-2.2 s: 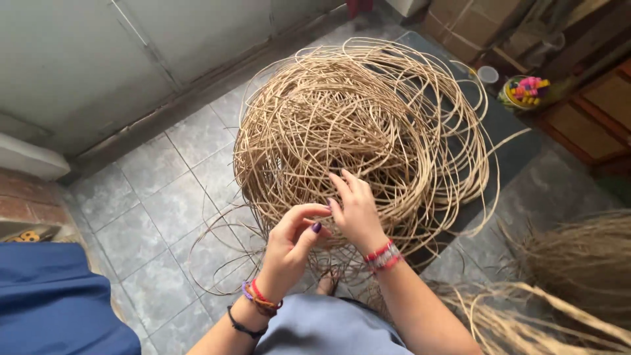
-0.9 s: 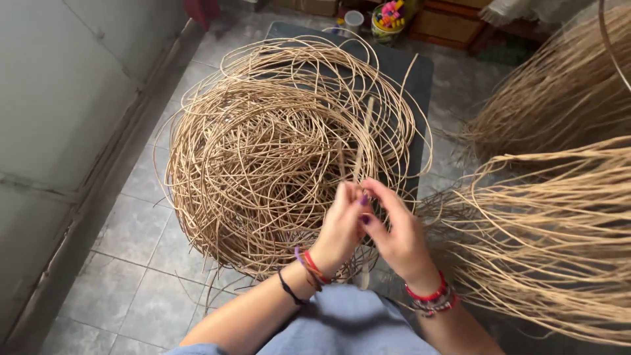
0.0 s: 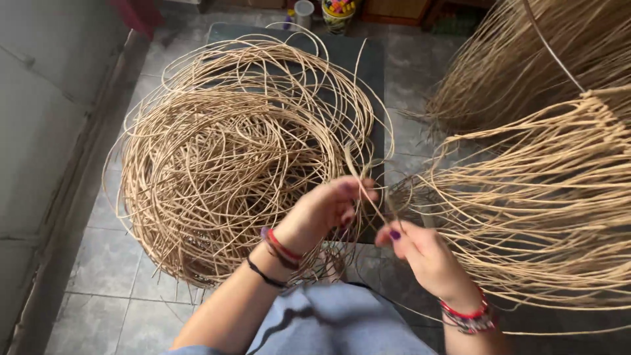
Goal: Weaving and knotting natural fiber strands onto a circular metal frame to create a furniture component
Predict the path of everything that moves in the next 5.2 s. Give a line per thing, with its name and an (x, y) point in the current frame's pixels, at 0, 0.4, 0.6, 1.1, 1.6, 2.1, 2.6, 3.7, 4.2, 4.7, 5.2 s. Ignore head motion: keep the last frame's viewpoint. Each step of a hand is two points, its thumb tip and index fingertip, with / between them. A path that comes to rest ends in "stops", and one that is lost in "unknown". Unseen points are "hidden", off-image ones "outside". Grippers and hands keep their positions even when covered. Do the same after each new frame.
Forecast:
tan fiber strand: (375, 207) (383, 218) (410, 209) (413, 197) (449, 190) (443, 230) (447, 246) outside outside outside outside
left hand: (347, 199)/(372, 191) (348, 172)/(347, 177) (405, 236)/(399, 250) (383, 141)/(396, 149) (397, 149)/(414, 166) (441, 186)/(443, 201) (470, 254)/(473, 269) (541, 350)/outside outside outside outside
right hand: (398, 241)/(378, 249) (438, 268)/(418, 266) (437, 223)/(409, 214) (450, 242)/(433, 243) (472, 242)/(451, 235) (485, 257)/(468, 239) (483, 295)/(462, 287) outside outside outside outside

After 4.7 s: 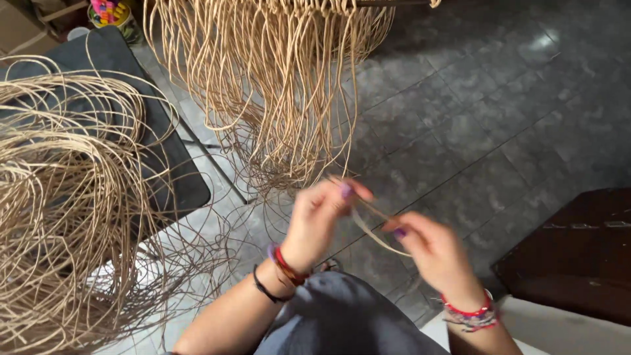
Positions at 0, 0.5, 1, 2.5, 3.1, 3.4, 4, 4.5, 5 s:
tan fiber strand: (375, 211) (389, 235) (391, 197) (374, 210) (379, 212) (383, 195) (385, 127) outside (394, 47)
left hand: (349, 190)/(366, 200) (338, 221)/(326, 164) (323, 214)/(318, 198) (327, 222)/(330, 216) (337, 210)/(336, 212) (341, 188)/(338, 189) (349, 145)/(351, 131) (380, 94)/(380, 54) (378, 92)/(379, 91)
right hand: (400, 231)/(387, 227) (429, 238)/(420, 237) (467, 225)/(456, 225) (425, 214)/(419, 223) (424, 211)/(411, 214) (424, 203)/(420, 211) (427, 121)/(419, 122) outside (403, 71)/(413, 33)

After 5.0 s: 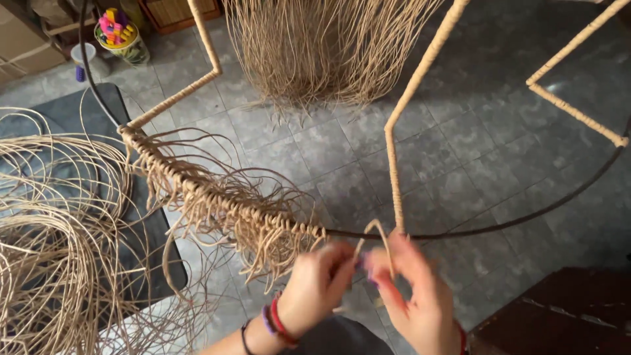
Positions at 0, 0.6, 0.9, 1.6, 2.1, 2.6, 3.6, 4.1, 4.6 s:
tan fiber strand: (375, 227) (375, 262) (367, 270) (345, 268) (346, 277) (323, 263) (325, 259) (319, 268) (297, 243)
left hand: (355, 261)/(356, 259) (364, 275)/(359, 274) (321, 262)/(327, 239) (308, 274)/(322, 254) (296, 271)/(313, 244) (230, 264)/(248, 243) (279, 287)/(280, 248) (294, 244)/(311, 236) (254, 181)/(277, 205)
right hand: (377, 272)/(392, 236) (372, 285)/(384, 287) (369, 276)/(359, 274) (361, 285)/(349, 285) (347, 282)/(337, 279) (334, 280)/(324, 274) (331, 284)/(316, 270) (338, 277)/(345, 270) (328, 262)/(323, 250)

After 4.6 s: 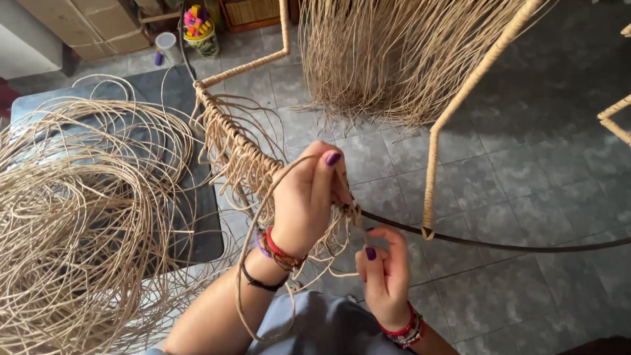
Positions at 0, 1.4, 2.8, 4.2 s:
tan fiber strand: (353, 219) (346, 247) (412, 215) hidden
left hand: (329, 151)/(343, 178) (308, 275)/(320, 296) (373, 321)/(382, 285) outside
right hand: (372, 251)/(368, 239) (343, 290)/(354, 293) (386, 290)/(382, 256) (37, 261)/(13, 235)

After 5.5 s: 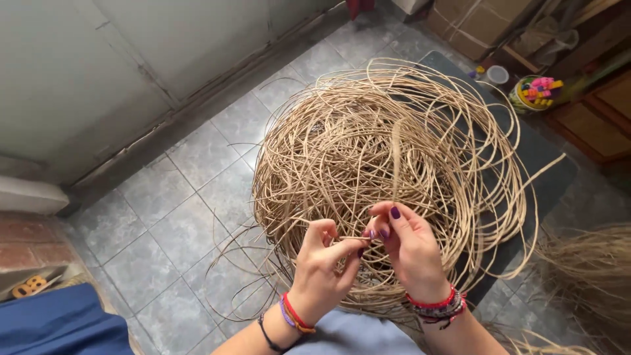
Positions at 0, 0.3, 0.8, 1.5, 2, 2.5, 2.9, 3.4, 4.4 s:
tan fiber strand: (367, 238) (402, 200) (404, 256) (433, 279) (427, 271) (447, 293) (458, 303) (475, 297) (519, 294)
left hand: (357, 250)/(364, 237) (351, 241)/(366, 221) (406, 233)/(415, 235) (434, 257)/(435, 274) (416, 207)/(424, 228) (441, 216)/(463, 224) (448, 219)/(475, 208) (484, 252)/(505, 264) (512, 208)/(522, 228)
right hand: (393, 209)/(374, 210) (412, 233)/(391, 234) (409, 281)/(412, 255) (439, 314)/(427, 307) (438, 326)/(424, 329) (450, 336)/(431, 333) (473, 347)/(455, 330) outside/(467, 334) outside/(495, 346)

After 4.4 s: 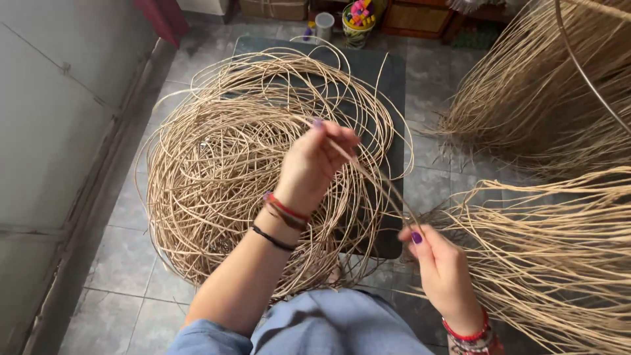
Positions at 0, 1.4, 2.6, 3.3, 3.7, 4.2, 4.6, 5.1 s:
tan fiber strand: (380, 187) (416, 319) outside outside outside outside outside outside
left hand: (327, 129)/(342, 139) (405, 290)/(429, 300) outside outside outside outside outside outside
right hand: (414, 239)/(398, 236) (431, 353)/(422, 334) outside outside outside outside outside outside

